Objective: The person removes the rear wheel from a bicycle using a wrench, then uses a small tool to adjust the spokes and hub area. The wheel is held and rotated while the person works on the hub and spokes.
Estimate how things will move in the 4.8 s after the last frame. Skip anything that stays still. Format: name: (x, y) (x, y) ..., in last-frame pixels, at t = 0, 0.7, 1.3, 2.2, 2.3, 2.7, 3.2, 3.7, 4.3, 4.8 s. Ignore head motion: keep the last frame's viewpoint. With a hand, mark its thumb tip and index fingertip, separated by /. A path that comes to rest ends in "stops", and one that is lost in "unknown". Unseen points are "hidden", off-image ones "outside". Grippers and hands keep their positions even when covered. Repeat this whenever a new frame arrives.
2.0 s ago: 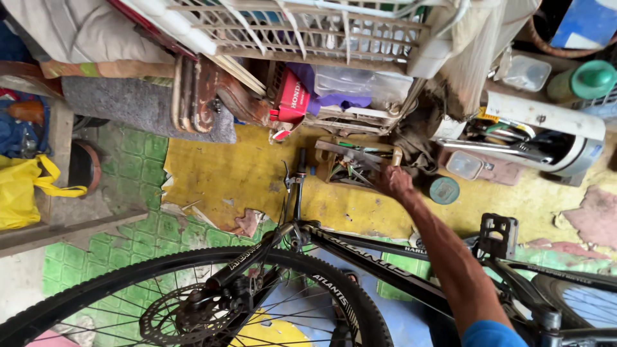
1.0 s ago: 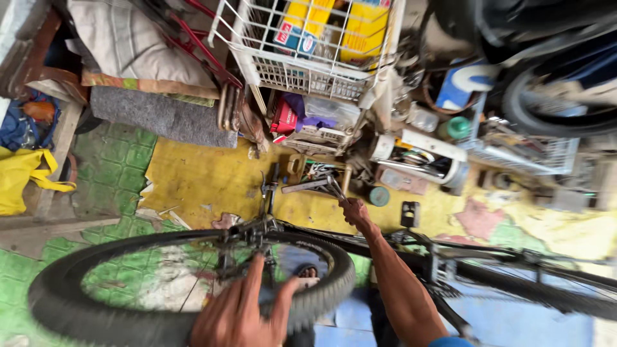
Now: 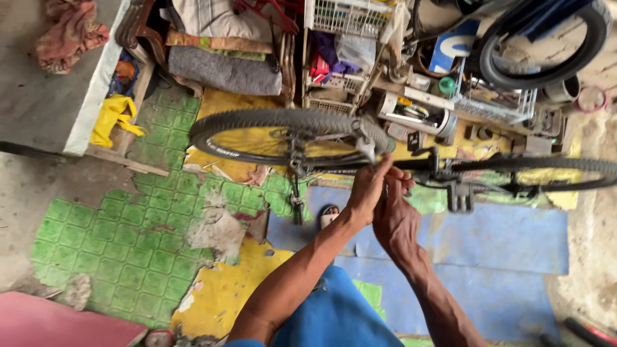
bicycle wheel with knobby black tire: (289, 141) (289, 141) (289, 141) (289, 141) (289, 141) (294, 141) (296, 147) stops
silver combination wrench: (366, 149) (298, 263) (223, 191) (258, 173) (263, 164) (250, 105) (254, 111) (261, 114) (271, 119) (272, 120)
dark ring wrench: (384, 188) (301, 301) (205, 226) (253, 196) (252, 183) (251, 194) (256, 174) (262, 172) hidden hidden
left hand: (391, 157)/(398, 174) (316, 226)/(323, 249) (228, 189)/(239, 211) (252, 182)/(239, 187) (262, 170)/(249, 169) (270, 133)/(276, 107) (271, 137)/(272, 119) (272, 137)/(273, 126) stops
right hand: (377, 195)/(386, 179) outside (247, 187)/(239, 195) (254, 194)/(262, 180) (251, 192)/(260, 179) (266, 188)/(264, 185) (274, 165)/(272, 163) (265, 167)/(267, 164) (270, 163)/(274, 165) (294, 168)/(306, 167)

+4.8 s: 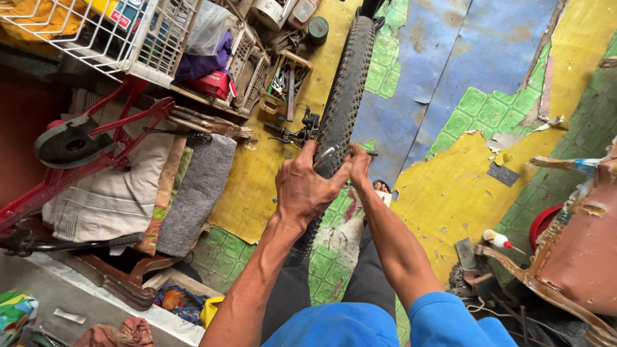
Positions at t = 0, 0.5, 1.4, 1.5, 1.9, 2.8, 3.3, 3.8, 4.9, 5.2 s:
silver combination wrench: (320, 160) (318, 160) (319, 158) (318, 158) (318, 157) (315, 159) (314, 157) (313, 157) (311, 152) (312, 151)
dark ring wrench: hidden (373, 157) (350, 183) (350, 182) (350, 183) (353, 179) stops
left hand: (348, 165)/(327, 157) (350, 166)/(327, 157) (351, 164)/(327, 156) (350, 164)/(327, 157) (351, 164)/(327, 158) (350, 165)/(326, 157) (349, 165)/(327, 158) (356, 164)/(325, 156) (329, 151)/(325, 156) (331, 151)/(325, 157)
right hand: (346, 145)/(347, 131) (374, 133)/(355, 136) (342, 142)/(343, 157) (340, 141)/(341, 156) (343, 144)/(342, 153) (341, 143)/(342, 154) (339, 143)/(340, 147) (338, 144)/(338, 151) (338, 148)/(341, 145) (340, 141)/(339, 151)

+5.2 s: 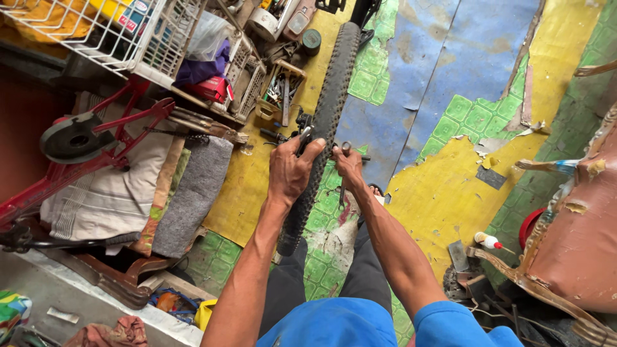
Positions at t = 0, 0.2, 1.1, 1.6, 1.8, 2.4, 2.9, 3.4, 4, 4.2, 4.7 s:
bicycle wheel with knobby black tire: (320, 135) (320, 137) (314, 145) (309, 139) (300, 145) (297, 129) (299, 127) (301, 127) (304, 126) stops
silver combination wrench: (303, 141) (303, 141) (309, 138) (304, 137) (290, 142) (266, 151) (263, 147) (282, 148) (294, 151) stops
dark ring wrench: (344, 175) (345, 175) (366, 113) (340, 102) (339, 102) (342, 104) (345, 106) (347, 107) (347, 110) (346, 111) (345, 117)
left hand: (320, 140)/(315, 148) (320, 140)/(314, 151) (325, 140)/(320, 142) (310, 140)/(312, 145) (261, 140)/(269, 142) (259, 136)/(242, 118) (257, 134)/(240, 126) (284, 151)/(287, 147) (295, 151)/(294, 138) (295, 155)/(293, 142) (295, 157)/(292, 144)
right hand: (331, 140)/(330, 149) (332, 147)/(333, 142) (337, 97)/(359, 87) (324, 86)/(333, 82) (326, 87)/(332, 83) (331, 84)/(336, 78) (334, 85)/(338, 79) (336, 84)/(339, 77) (337, 86)/(338, 79) (338, 86)/(338, 80) (338, 92)/(337, 84)

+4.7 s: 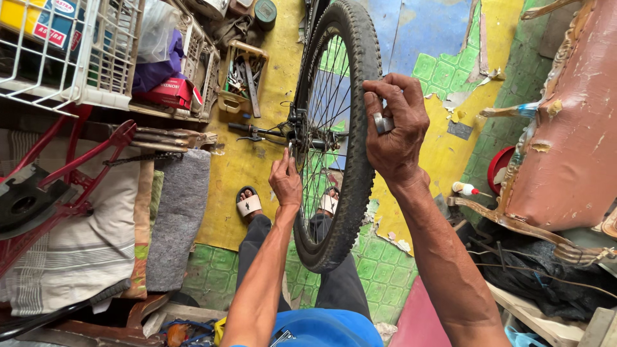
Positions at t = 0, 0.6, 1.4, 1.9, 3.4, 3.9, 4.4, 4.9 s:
silver combination wrench: (290, 154) (292, 154) (292, 162) (292, 157) (290, 161) (289, 160) (283, 165) (277, 119)
dark ring wrench: (383, 122) (384, 128) (383, 138) (384, 139) (377, 157) (375, 169) (374, 184) (376, 182)
left hand: (292, 158)/(285, 144) (295, 154)/(288, 143) (293, 163)/(286, 152) (295, 159)/(290, 146) (288, 172)/(291, 170) (288, 170)/(292, 174) (295, 159)/(295, 153) (268, 81)/(277, 94)
right hand: (369, 94)/(368, 85) (372, 100)/(370, 90) (361, 115)/(380, 89) (363, 116)/(380, 91) (357, 139)/(380, 106) (355, 148)/(380, 115) (355, 161)/(380, 129) (356, 159)/(382, 127)

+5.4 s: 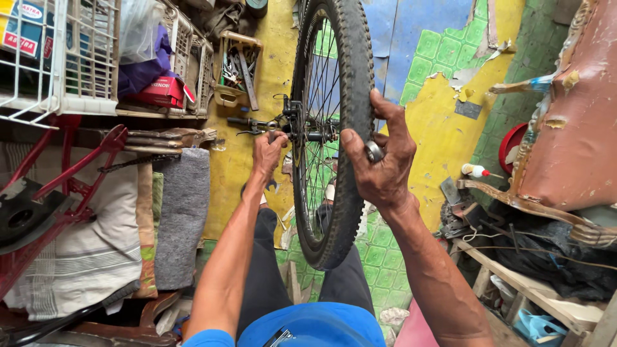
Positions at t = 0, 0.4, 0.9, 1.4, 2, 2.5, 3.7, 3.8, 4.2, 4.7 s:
silver combination wrench: (271, 159) (277, 142) (278, 145) (279, 144) (277, 151) (276, 143) stops
dark ring wrench: (373, 151) (373, 149) (373, 153) (373, 154) (392, 170) (353, 158) hidden hidden hidden (350, 165)
left hand: (288, 130)/(290, 132) (289, 125)/(289, 131) (289, 125)/(287, 133) (290, 122)/(288, 135) (289, 124)/(292, 137) (288, 121)/(289, 137) (290, 119)/(289, 135) (288, 117)/(284, 141) (285, 124)/(286, 130) (286, 124)/(283, 136)
right hand: (350, 132)/(375, 94) (349, 129)/(374, 92) (347, 132)/(373, 95) (347, 132)/(373, 94) (381, 134)/(375, 134) (340, 142)/(337, 136) (342, 130)/(337, 134) stops

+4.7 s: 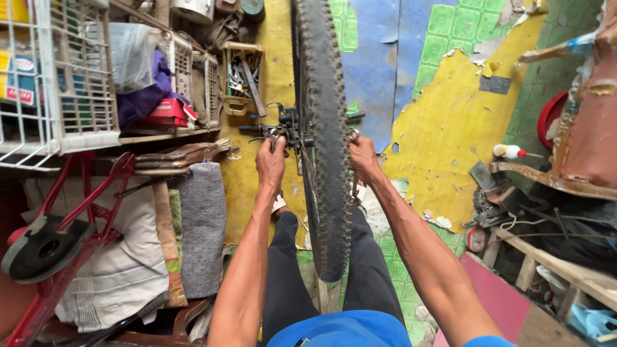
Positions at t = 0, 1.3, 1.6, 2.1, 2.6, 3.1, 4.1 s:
bicycle wheel with knobby black tire: (321, 138) (321, 138) (321, 138) (321, 138) (313, 146) (312, 156) (319, 248)
silver combination wrench: (273, 150) (278, 150) (279, 150) (289, 196) (324, 244) (328, 254) outside
dark ring wrench: (355, 166) hidden hidden (390, 172) (371, 142) (373, 157) (436, 213)
left hand: (282, 132)/(282, 144) (285, 130)/(288, 140) (285, 127)/(289, 142) (301, 185)/(306, 194) (368, 253)/(327, 201) (368, 256)/(337, 211) outside/(372, 295)
right hand: (341, 133)/(337, 136) (332, 130)/(337, 138) (333, 141)/(334, 135) (389, 140)/(371, 141) (340, 135)/(328, 126) (330, 154)/(329, 137) (416, 192)/(358, 153)

